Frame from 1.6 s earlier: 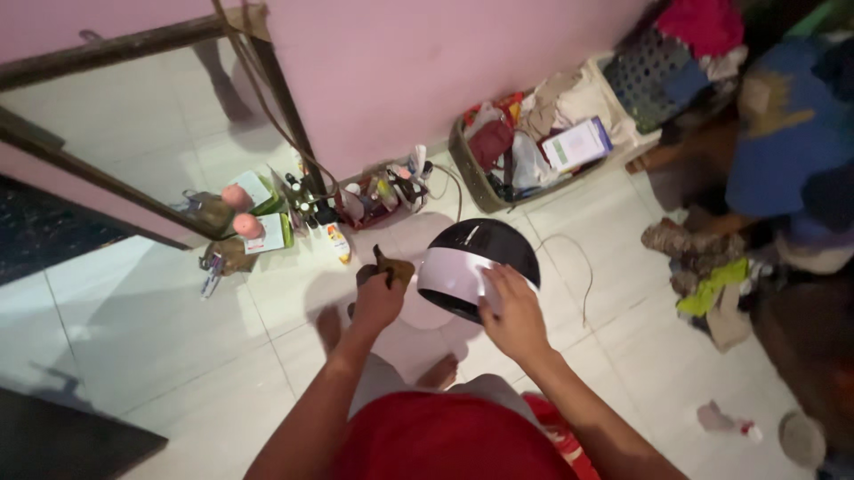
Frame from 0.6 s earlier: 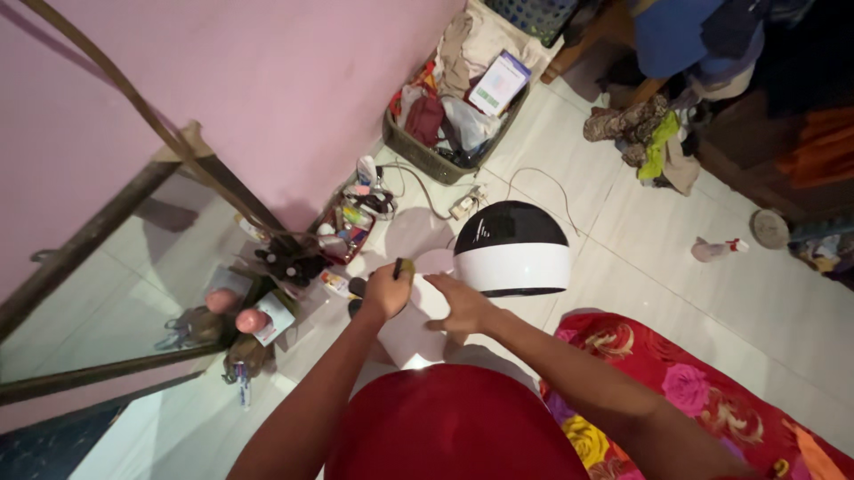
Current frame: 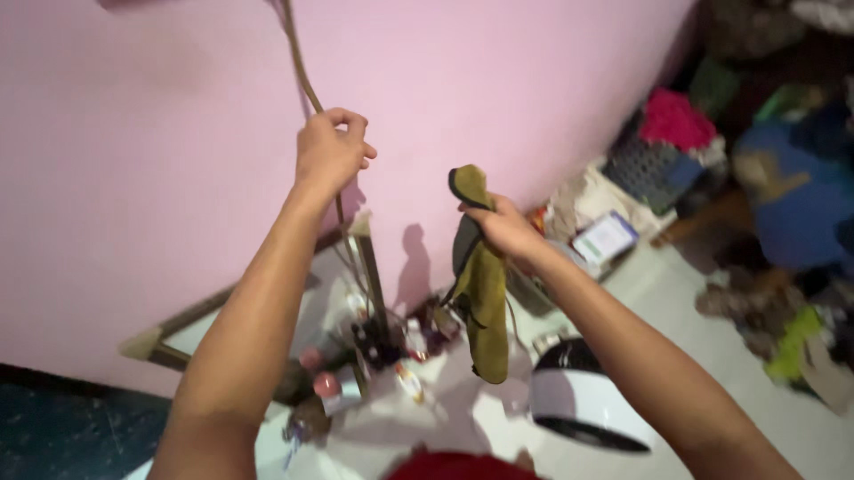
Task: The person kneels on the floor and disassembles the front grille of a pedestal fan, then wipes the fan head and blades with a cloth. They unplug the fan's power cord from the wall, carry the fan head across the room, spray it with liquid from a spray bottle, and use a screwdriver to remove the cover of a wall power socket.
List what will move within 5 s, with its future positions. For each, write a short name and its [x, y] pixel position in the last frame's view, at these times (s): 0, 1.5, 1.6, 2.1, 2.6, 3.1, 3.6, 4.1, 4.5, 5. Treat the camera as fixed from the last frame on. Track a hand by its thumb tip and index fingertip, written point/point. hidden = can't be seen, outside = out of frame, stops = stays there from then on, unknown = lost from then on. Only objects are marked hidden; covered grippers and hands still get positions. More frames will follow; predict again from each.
olive and grey cleaning cloth: [482, 280] [570, 171] [596, 185] [561, 192] [766, 430] outside outside outside outside [759, 448]
white plug with brown extension cord: [318, 109] outside outside [463, 132] [589, 347] [481, 323] outside stops
left hand: [366, 133]/[376, 140] outside outside [495, 140]/[463, 161] [624, 358]/[605, 345] [545, 339]/[520, 323] [758, 409]/[753, 392] outside outside/[845, 452] [762, 462]/[750, 439]
right hand: [467, 213]/[460, 208] [574, 63]/[564, 68] [595, 78]/[585, 80] [566, 137]/[559, 131] outside outside outside outside outside outside

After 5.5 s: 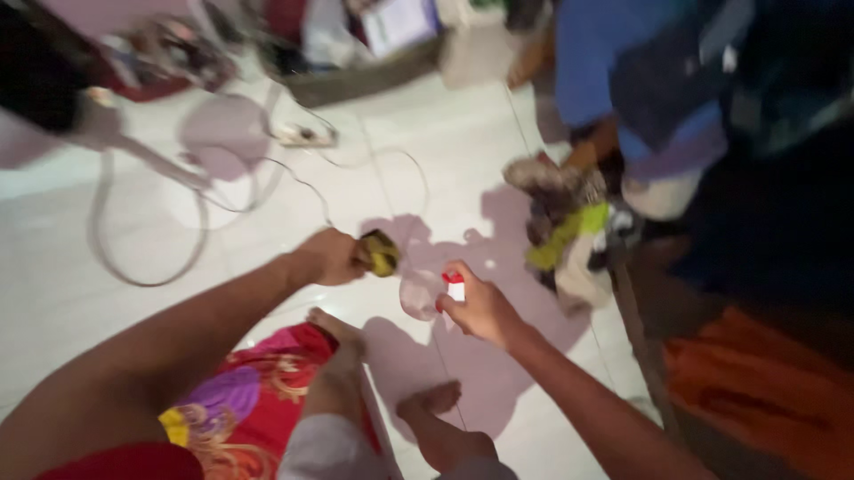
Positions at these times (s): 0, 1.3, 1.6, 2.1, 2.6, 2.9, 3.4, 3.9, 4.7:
olive and grey cleaning cloth: [378, 252] outside outside outside outside outside outside outside outside
spray bottle with white and red trigger: [432, 292] outside outside outside outside outside outside outside outside
left hand: [357, 273]/[365, 264] outside outside outside outside outside outside outside outside
right hand: [439, 299]/[447, 276] outside outside outside outside outside outside outside outside

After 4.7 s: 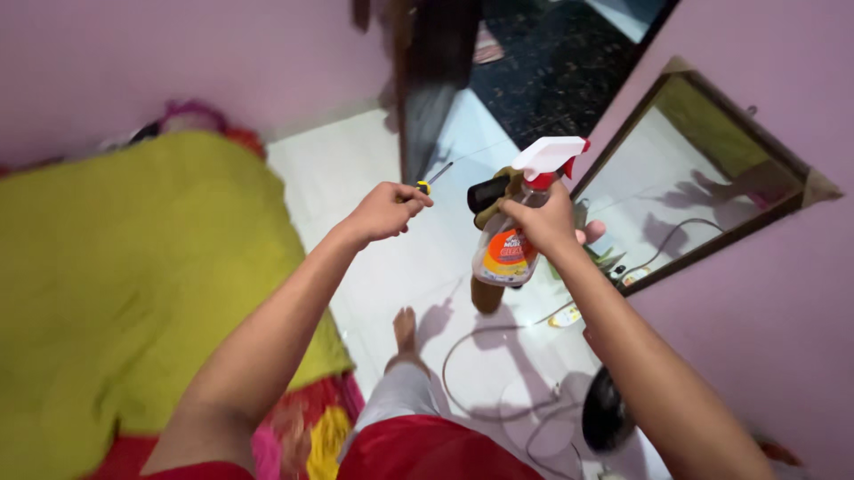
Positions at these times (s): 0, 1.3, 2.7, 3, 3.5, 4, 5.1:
olive and grey cleaning cloth: [490, 207] outside outside outside outside outside outside
spray bottle with white and red trigger: [516, 227] outside outside outside outside outside outside
yellow and black screwdriver: [426, 185] hidden outside outside outside outside outside
left hand: [423, 201]/[433, 204] outside outside outside outside outside outside
right hand: [506, 200]/[526, 175] outside outside outside outside outside outside

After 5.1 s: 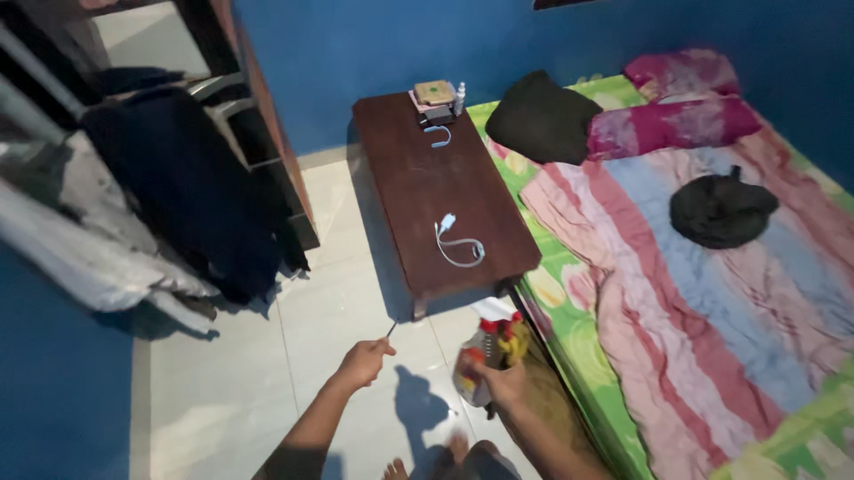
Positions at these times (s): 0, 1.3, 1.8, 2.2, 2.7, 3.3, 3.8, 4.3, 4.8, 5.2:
olive and grey cleaning cloth: [514, 347] [433, 214] [434, 213] [434, 213] [434, 213] [434, 213] hidden hidden hidden hidden
spray bottle with white and red trigger: [479, 363] [411, 186] [422, 169] [424, 175] [429, 182] [429, 182] hidden hidden hidden hidden
yellow and black screwdriver: [386, 337] [392, 228] [404, 213] [403, 216] [394, 180] [693, 277] outside hidden hidden hidden
white charger with cable: [455, 240] [455, 240] [455, 240] [478, 222] [482, 210] [482, 210] hidden hidden hidden hidden
left hand: [385, 342]/[393, 355] [418, 255]/[402, 245] [432, 236]/[422, 224] [430, 240]/[423, 229] [393, 201]/[390, 198] [744, 275]/[715, 269] outside unknown
right hand: [473, 362]/[494, 350] [435, 280]/[451, 276] [434, 306]/[444, 296] [506, 239]/[499, 244] [513, 269]/[528, 273] [721, 386]/[742, 381] outside unknown

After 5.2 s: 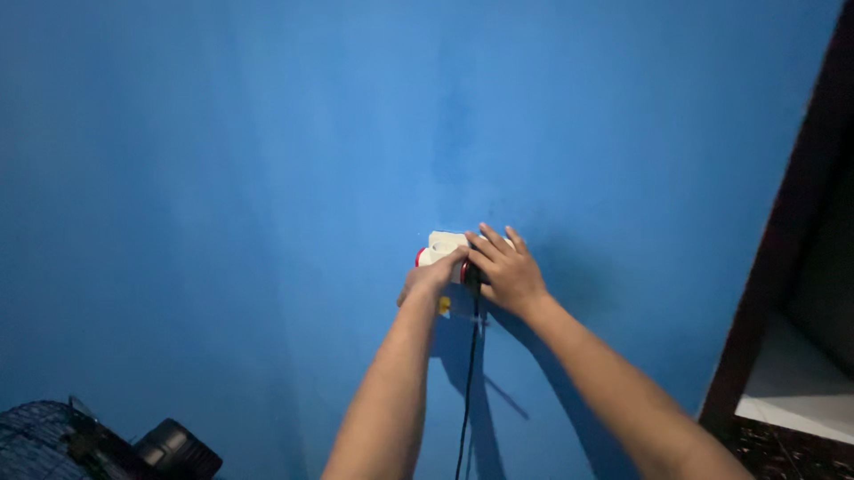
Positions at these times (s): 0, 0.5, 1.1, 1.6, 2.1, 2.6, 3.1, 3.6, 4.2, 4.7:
yellow and black screwdriver: [446, 308] [454, 322] [389, 354] [414, 342] [415, 345] [417, 348] [450, 323] [450, 319] [447, 315] [451, 329]
white and red plug adapter with black cord: [442, 260] [431, 267] [435, 271] [443, 267] [444, 268] [445, 265] [450, 270] [452, 273] [455, 272] [458, 278]
left hand: [467, 251]/[431, 277] [460, 255]/[440, 283] [389, 284]/[385, 272] [474, 286]/[423, 259] [464, 281]/[421, 259] [465, 284]/[416, 259] [449, 239]/[432, 256] [445, 253]/[463, 256] [447, 251]/[466, 256] [449, 250]/[468, 263]
right hand: [461, 272]/[438, 226] [452, 269]/[439, 242] [461, 270]/[433, 239] [454, 270]/[426, 235] [453, 270]/[431, 240] [459, 273]/[431, 238] [456, 272]/[439, 245] [459, 277]/[442, 249] [455, 274]/[437, 244] [444, 285]/[423, 230]

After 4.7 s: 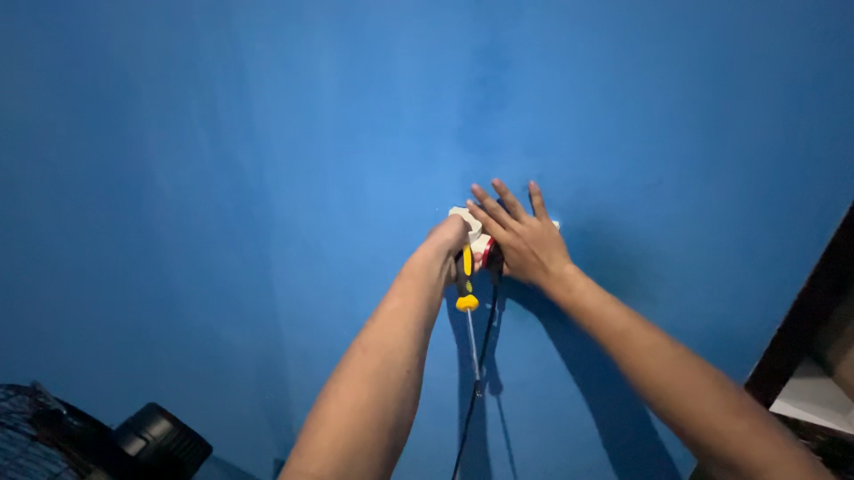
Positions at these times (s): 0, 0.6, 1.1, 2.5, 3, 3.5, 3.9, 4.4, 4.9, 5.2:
yellow and black screwdriver: [467, 301] [386, 338] [163, 372] hidden [406, 249] [420, 211] [431, 214] [446, 206] [494, 230] [479, 229]
white and red plug adapter with black cord: [479, 245] [430, 268] [204, 291] [16, 350] hidden hidden hidden hidden hidden hidden
left hand: [469, 215]/[489, 230] [421, 252]/[437, 265] [199, 260]/[208, 282] [315, 276]/[320, 254] [487, 238]/[505, 194] [501, 218]/[523, 173] [516, 194]/[531, 147] [389, 141]/[399, 161] [470, 232]/[470, 230] [475, 255]/[468, 244]
right hand: [471, 252]/[452, 187] [454, 266]/[430, 173] [242, 385]/[265, 289] [468, 258]/[472, 206] [479, 241]/[482, 176] [503, 213]/[508, 149] [506, 181]/[511, 111] [493, 209]/[504, 132] [522, 183]/[499, 186] [514, 177]/[519, 148]

